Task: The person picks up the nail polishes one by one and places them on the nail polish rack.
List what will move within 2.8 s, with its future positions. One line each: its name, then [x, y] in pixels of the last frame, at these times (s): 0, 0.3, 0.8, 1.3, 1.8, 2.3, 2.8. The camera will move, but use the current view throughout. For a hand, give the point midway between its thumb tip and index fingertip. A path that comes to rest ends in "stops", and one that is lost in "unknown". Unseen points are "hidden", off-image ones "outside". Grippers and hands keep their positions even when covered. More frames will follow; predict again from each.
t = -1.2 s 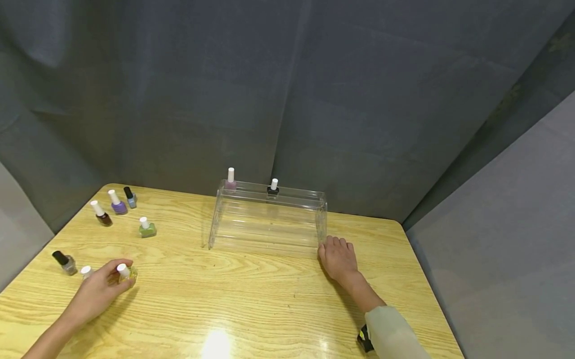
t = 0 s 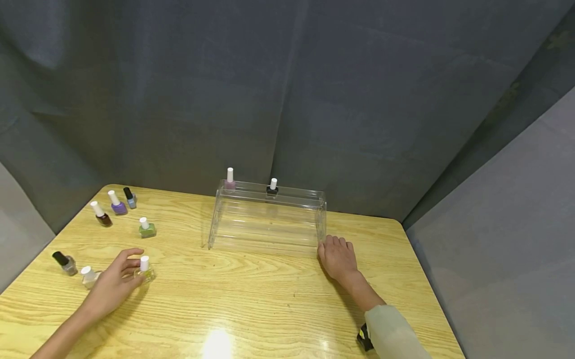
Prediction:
yellow-green nail polish bottle with white cap: [146, 269] [159, 260] [190, 245] [225, 227] [261, 203] [293, 193] [309, 188]
left hand: [158, 260] [171, 252] [202, 240] [237, 223] [271, 201] [303, 191] [319, 186]

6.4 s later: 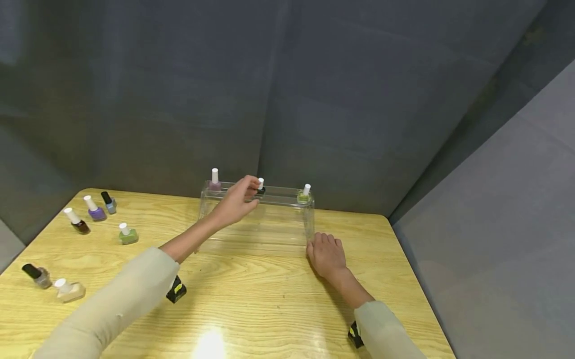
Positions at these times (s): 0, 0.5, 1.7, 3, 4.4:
cream nail polish bottle with white cap: [68, 290] [68, 290] [68, 290] [70, 290] [121, 260]
left hand: [269, 193] [223, 203] [95, 257] [93, 281] [138, 251]

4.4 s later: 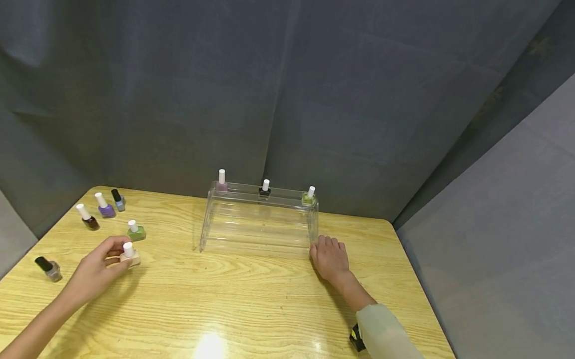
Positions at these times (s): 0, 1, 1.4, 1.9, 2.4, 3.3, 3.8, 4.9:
cream nail polish bottle with white cap: [130, 255] [195, 206] [209, 195] [218, 194] [219, 196] stops
left hand: [146, 248] [209, 203] [220, 193] [228, 191] [231, 194] [231, 198] [232, 196] [118, 217]

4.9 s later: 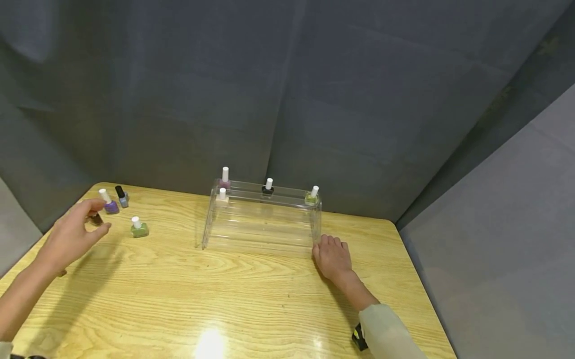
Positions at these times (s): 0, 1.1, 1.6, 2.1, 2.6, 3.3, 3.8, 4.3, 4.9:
gray nail polish bottle with black cap: [55, 264] [55, 264] [55, 264] [66, 260] [92, 244] [140, 224] [177, 217] [217, 211] [247, 203]
left hand: [122, 213] [69, 243] [68, 258] [80, 254] [105, 241] [153, 222] [189, 215] [229, 209] [258, 201]

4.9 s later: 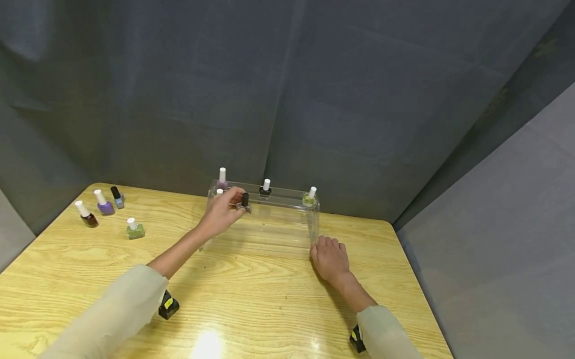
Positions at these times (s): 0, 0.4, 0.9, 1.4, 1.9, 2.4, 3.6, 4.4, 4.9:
gray nail polish bottle with black cap: [244, 203] [255, 199] [262, 203] stops
left hand: [255, 202] [265, 196] [272, 201] [273, 202] [272, 202] [260, 203] [161, 216] [149, 224] [153, 226]

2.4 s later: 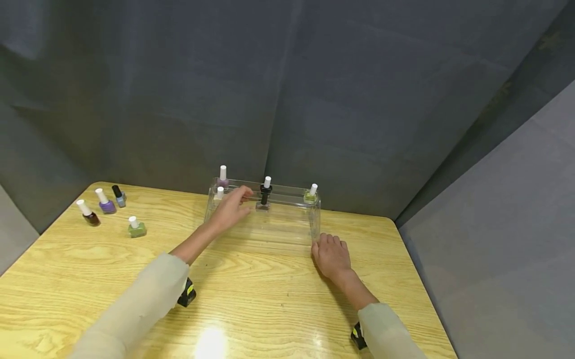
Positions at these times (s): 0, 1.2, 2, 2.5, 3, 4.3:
olive green nail polish bottle with white cap: [136, 227] [136, 227] [136, 228] [136, 229] [142, 227] [214, 208]
left hand: [261, 201] [162, 214] [151, 222] [155, 224] [158, 218] [227, 206]

